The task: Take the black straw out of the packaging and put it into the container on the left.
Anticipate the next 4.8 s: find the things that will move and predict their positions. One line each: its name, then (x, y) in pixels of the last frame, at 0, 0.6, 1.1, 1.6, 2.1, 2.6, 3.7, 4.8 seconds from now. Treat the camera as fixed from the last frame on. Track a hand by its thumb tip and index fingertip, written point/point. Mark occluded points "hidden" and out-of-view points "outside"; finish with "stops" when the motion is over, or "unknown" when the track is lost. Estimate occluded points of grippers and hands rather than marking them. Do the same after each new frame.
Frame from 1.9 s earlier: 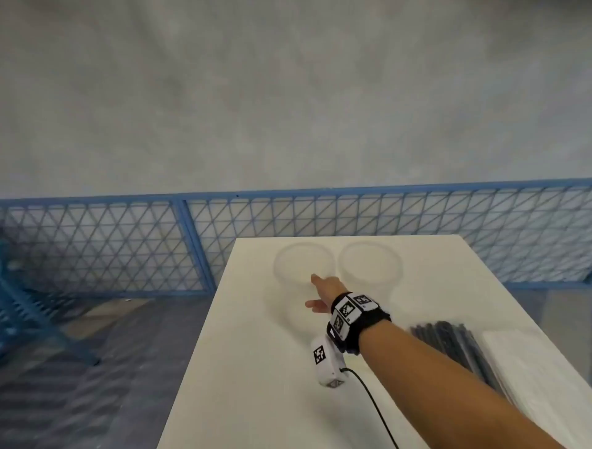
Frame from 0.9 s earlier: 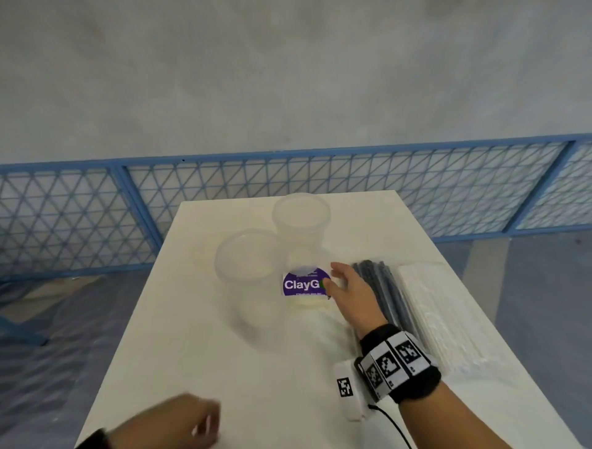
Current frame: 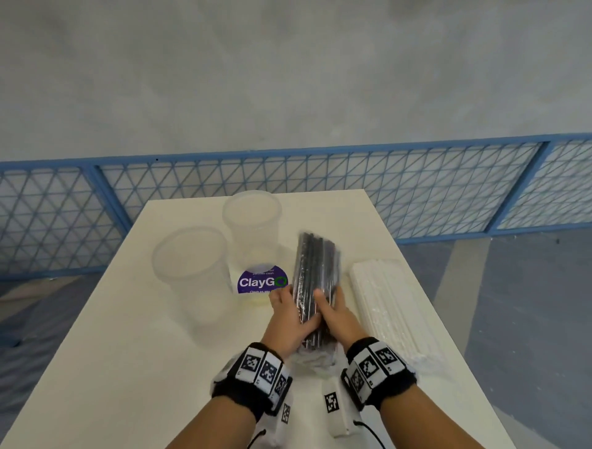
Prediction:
clear plastic straw bag: (316, 292) (260, 316) (201, 343) (199, 347) (196, 348) (175, 335) (156, 320) (152, 318)
bunch of wrapped black straws: (316, 289) (258, 324) (196, 350) (191, 355) (190, 355) (169, 345) (143, 328) (146, 270)
left hand: (322, 311)/(298, 283) (234, 317)/(210, 270) (181, 338)/(170, 295) (172, 345)/(165, 298) (168, 348)/(157, 300) (150, 349)/(133, 302) (135, 338)/(113, 286) (131, 319)/(106, 277)
right hand: (312, 290)/(325, 281) (252, 331)/(246, 304) (182, 303)/(173, 275) (174, 313)/(174, 288) (181, 281)/(178, 285) (131, 270)/(143, 260) (143, 270)/(132, 272) (121, 251)/(132, 239)

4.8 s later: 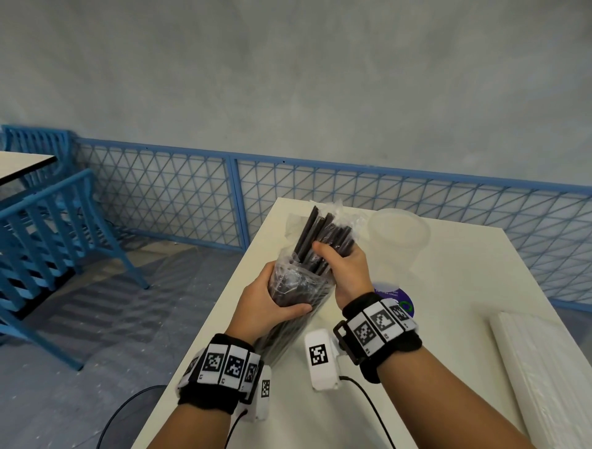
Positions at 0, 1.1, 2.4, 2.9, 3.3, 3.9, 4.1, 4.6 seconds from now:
bunch of wrapped black straws: (313, 264) (319, 245) (341, 213) (403, 204) (439, 187) (345, 251) stops
left hand: (312, 307)/(292, 263) (304, 304)/(288, 266) (294, 263)/(286, 258) (295, 266)/(288, 260) (288, 265)/(282, 260) (294, 270)/(288, 263) (286, 266)/(281, 260) (299, 305)/(277, 264)
right hand: (312, 245)/(318, 236) (307, 242)/(311, 234) (310, 222)/(317, 216) (385, 190)/(391, 189) (407, 179)/(426, 178) (346, 225)/(366, 212) (331, 232)/(334, 230) (309, 279)/(309, 250)

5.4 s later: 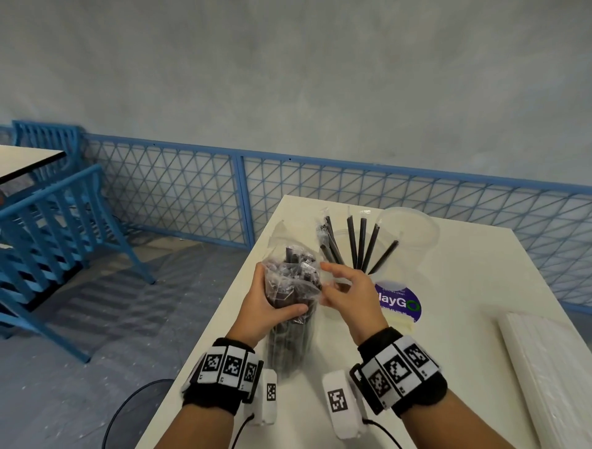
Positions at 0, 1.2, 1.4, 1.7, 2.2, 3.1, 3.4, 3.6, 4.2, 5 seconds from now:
clear plastic straw bag: (292, 313) (300, 311) (299, 308) (301, 305) (301, 308) (301, 304) (293, 301) (293, 299) (299, 296) (302, 298)
bunch of wrapped black straws: (356, 250) (356, 250) (356, 250) (333, 261) (338, 257) (376, 227) (398, 219) (414, 216) (373, 229) (355, 246)
left hand: (309, 310)/(285, 262) (318, 322)/(296, 265) (316, 313)/(288, 259) (315, 309)/(288, 258) (318, 303)/(295, 257) (311, 282)/(299, 263) (307, 275)/(296, 254) (304, 271)/(294, 250) (300, 264)/(287, 245) (300, 272)/(286, 251)
right hand: (322, 286)/(315, 264) (312, 281)/(317, 268) (316, 262)/(319, 256) (329, 239)/(329, 231) (310, 260)/(319, 243) (349, 218)/(355, 214) (381, 201)/(388, 197) (401, 197)/(406, 196) (351, 231)/(358, 222) (356, 229)/(369, 211)

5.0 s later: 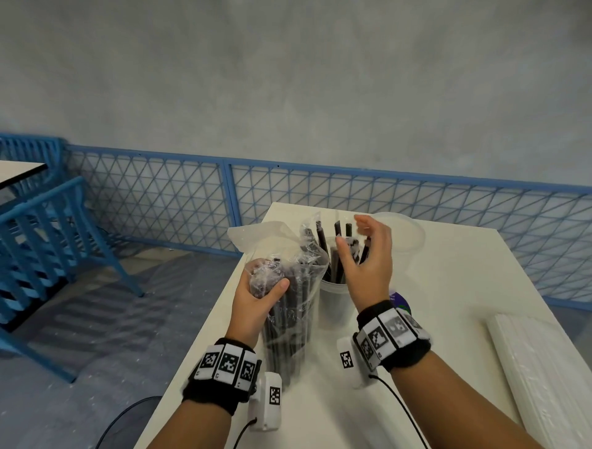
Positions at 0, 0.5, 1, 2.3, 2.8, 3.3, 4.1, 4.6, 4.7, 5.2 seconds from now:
clear plastic straw bag: (289, 310) (283, 319) (284, 320) (275, 316) (274, 314) (264, 311) (281, 313) stops
bunch of wrapped black straws: (337, 257) (337, 257) (337, 257) (341, 255) (389, 232) (413, 216) (330, 250) stops
left hand: (286, 283)/(271, 262) (304, 322)/(279, 274) (300, 326)/(282, 277) (286, 313)/(269, 278) (285, 308)/(267, 279) (278, 304)/(258, 281) (293, 308)/(272, 283) (290, 311)/(271, 283) (289, 311)/(270, 280) (296, 317)/(282, 280)
right hand: (340, 237)/(352, 219) (310, 288)/(300, 255) (289, 308)/(303, 275) (354, 217)/(354, 217) (383, 208)/(390, 202) (400, 197)/(406, 193) (334, 226)/(333, 210) (328, 239)/(325, 224) (303, 255)/(296, 248) (290, 303)/(300, 262)

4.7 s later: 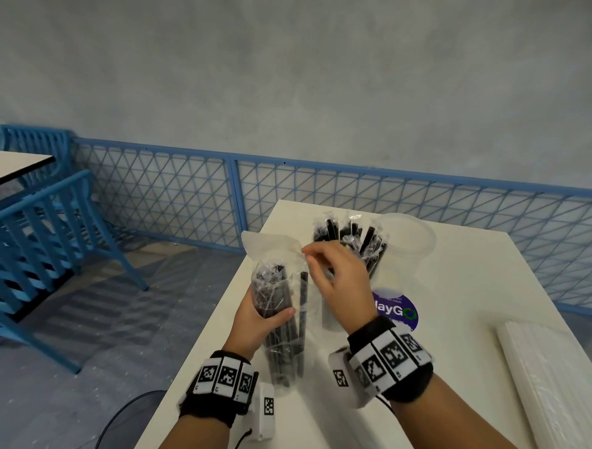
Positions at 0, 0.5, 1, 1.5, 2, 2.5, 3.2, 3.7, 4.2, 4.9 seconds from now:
clear plastic straw bag: (282, 315) (282, 315) (277, 313) (277, 313) (285, 332) (292, 333) (296, 331) (279, 307) (277, 300) (278, 289)
bunch of wrapped black straws: (352, 248) (352, 248) (352, 248) (352, 248) (287, 316) (310, 302) (343, 277) (399, 226) (347, 255) (348, 254)
left hand: (294, 313)/(275, 280) (301, 319)/(288, 281) (295, 316)/(280, 274) (295, 322)/(283, 277) (299, 345)/(305, 306) (308, 348)/(310, 315) (308, 341)/(310, 312) (288, 311)/(281, 303) (283, 303)/(280, 296) (286, 299)/(283, 291)
right hand: (310, 256)/(304, 249) (295, 305)/(307, 264) (293, 297)/(299, 268) (281, 308)/(287, 269) (279, 327)/(283, 294) (299, 280)/(305, 269) (338, 249)/(345, 241) (385, 203)/(396, 194) (321, 257)/(338, 232) (327, 257)/(340, 243)

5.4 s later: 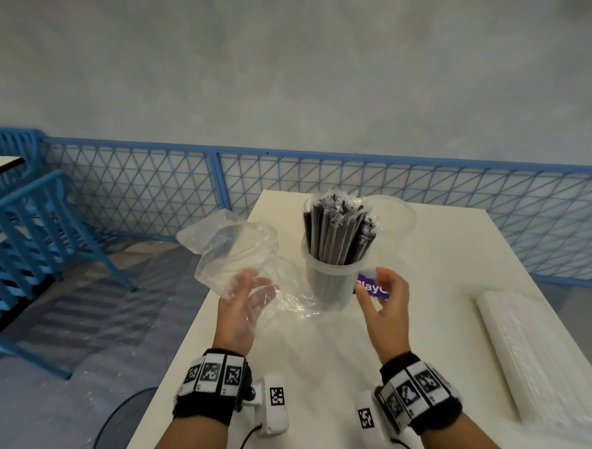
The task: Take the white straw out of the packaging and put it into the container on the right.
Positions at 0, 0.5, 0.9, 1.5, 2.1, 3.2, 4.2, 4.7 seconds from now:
clear plastic straw bag: (250, 267) (321, 339) (322, 329) (314, 352) (312, 350) (329, 355) stops
bunch of wrapped black straws: (336, 245) (336, 245) (336, 245) (336, 245) (336, 245) (336, 245) (334, 214) (334, 237)
left hand: (249, 272)/(257, 271) (267, 293)/(213, 277) (249, 302)/(242, 316) (283, 298)/(276, 313) (334, 365)/(326, 331) (319, 305)/(287, 270) (342, 229)/(329, 195) (339, 211)/(342, 195)
right hand: (358, 284)/(376, 270) (360, 311)/(358, 312) (380, 305)/(386, 305) (326, 378)/(329, 331) (324, 377)/(336, 332) (363, 321)/(383, 277) (335, 205)/(352, 176) (338, 215)/(330, 204)

